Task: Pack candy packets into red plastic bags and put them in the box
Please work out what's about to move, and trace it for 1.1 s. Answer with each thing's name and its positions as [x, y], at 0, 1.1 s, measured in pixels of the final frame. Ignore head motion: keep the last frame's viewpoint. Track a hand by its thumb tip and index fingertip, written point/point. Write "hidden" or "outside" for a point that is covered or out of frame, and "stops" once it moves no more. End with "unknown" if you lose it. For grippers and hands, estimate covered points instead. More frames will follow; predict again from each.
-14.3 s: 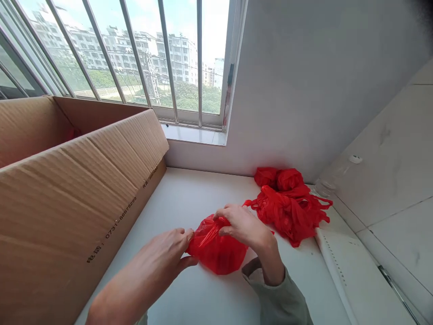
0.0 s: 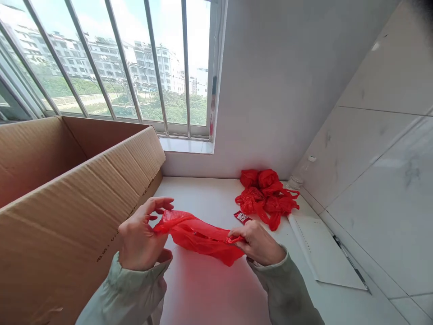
red plastic bag: [202, 238] [202, 227]
right hand: [235, 238]/[229, 241] [237, 237]/[227, 217]

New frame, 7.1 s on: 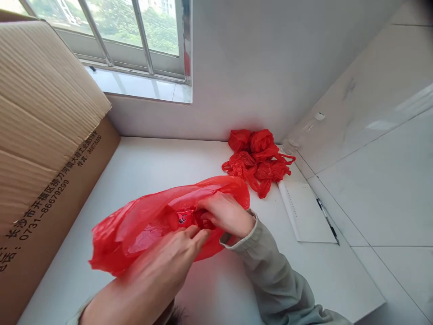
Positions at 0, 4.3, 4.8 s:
red plastic bag: [166, 221] [157, 241] [167, 236]
right hand: [207, 212]/[202, 219] [247, 220]/[236, 218] [250, 246]/[226, 206]

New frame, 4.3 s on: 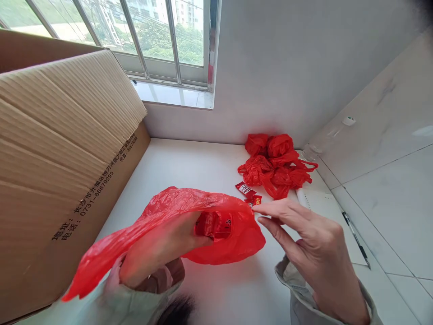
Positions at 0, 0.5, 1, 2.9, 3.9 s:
red plastic bag: [183, 226] [192, 223] [198, 217] [211, 228] [210, 221]
red candy packet with white label: [244, 190] [244, 190] [244, 190] [258, 190] [195, 218]
red candy packet with black character: hidden [241, 234] [237, 225] hidden [265, 212]
right hand: [263, 219]/[254, 215] [267, 242]/[244, 204] [236, 238]/[247, 194] [251, 191]/[258, 177] [243, 236]/[225, 225]

